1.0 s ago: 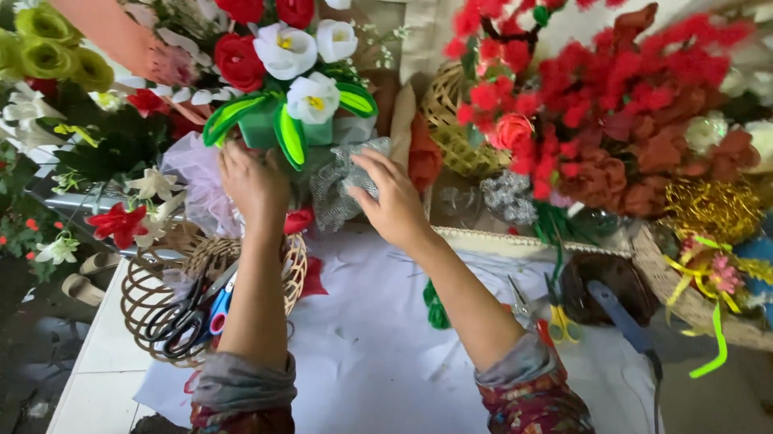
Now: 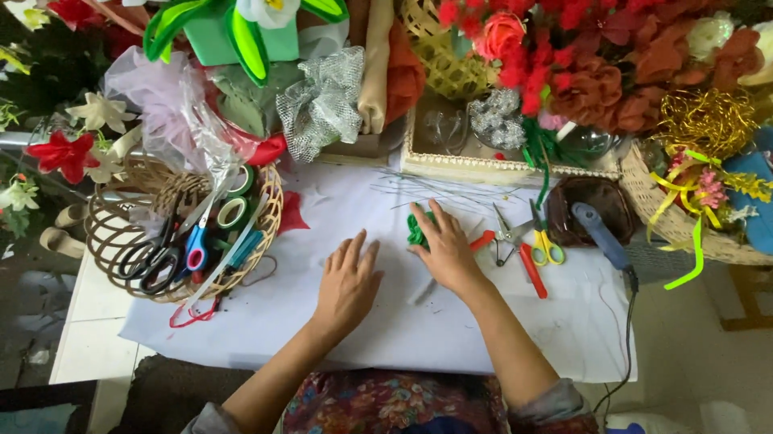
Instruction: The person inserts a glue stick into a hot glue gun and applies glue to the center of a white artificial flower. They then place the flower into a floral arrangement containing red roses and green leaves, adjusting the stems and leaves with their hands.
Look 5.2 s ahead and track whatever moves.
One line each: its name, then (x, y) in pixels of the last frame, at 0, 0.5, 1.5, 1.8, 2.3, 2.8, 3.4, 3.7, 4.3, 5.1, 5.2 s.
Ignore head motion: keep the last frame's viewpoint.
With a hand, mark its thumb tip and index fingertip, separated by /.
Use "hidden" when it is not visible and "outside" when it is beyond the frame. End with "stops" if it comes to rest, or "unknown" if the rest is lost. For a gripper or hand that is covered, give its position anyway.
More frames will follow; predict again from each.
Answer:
green pipe-cleaner leaf bundle: (417, 229) (376, 231) (350, 208) stops
left hand: (378, 273)/(374, 244) (354, 258)/(342, 232) (329, 217)/(317, 195) (318, 198)/(298, 178) (327, 202)/(319, 178) (428, 291)/(416, 274) (408, 262)/(401, 273) (408, 262)/(400, 270) (423, 275)/(418, 274) (361, 237)/(332, 197) (363, 231)/(333, 190)
right hand: (413, 248)/(410, 206) (381, 236)/(370, 222) (406, 211)/(400, 193) (407, 235)/(401, 217) (453, 271)/(453, 248) (451, 261)/(457, 240) (454, 260)/(460, 241) (471, 260)/(474, 244) (477, 260)/(483, 241) (477, 192)/(477, 176) (466, 200)/(466, 184)

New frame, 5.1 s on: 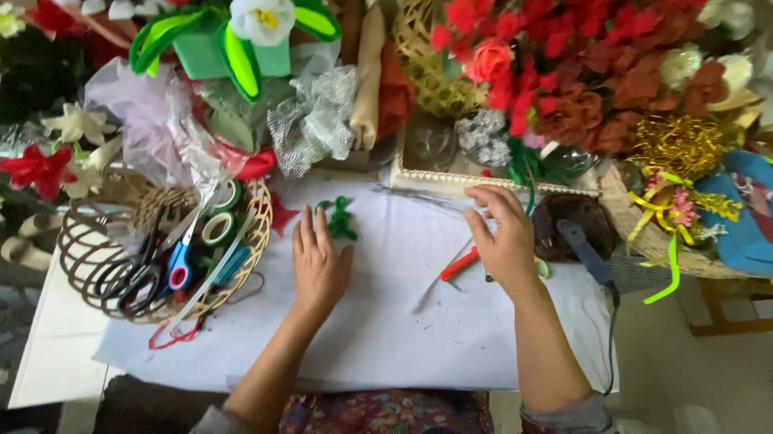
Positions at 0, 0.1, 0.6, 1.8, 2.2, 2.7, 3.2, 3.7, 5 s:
green pipe-cleaner leaf bundle: (341, 219) (341, 220) (386, 216) (433, 232) (430, 234) stops
red fluffy blossom branch: (531, 42) (531, 42) (531, 42) (555, 4) outside outside outside outside (493, 29)
left hand: (350, 251)/(321, 211) (351, 244)/(322, 204) (392, 241)/(396, 218) (443, 237)/(442, 215) (440, 232)/(440, 213) (442, 114)/(451, 73) (449, 74)/(459, 61) (435, 89)/(445, 77) (441, 106)/(441, 64)
right hand: (466, 209)/(466, 193) (455, 217)/(455, 201) (472, 233)/(470, 220) (513, 32)/(509, 60) (522, 39)/(515, 48) (522, 37)/(513, 51) (534, 20)/(542, 32) (519, 28)/(518, 34) (522, 32)/(536, 55)

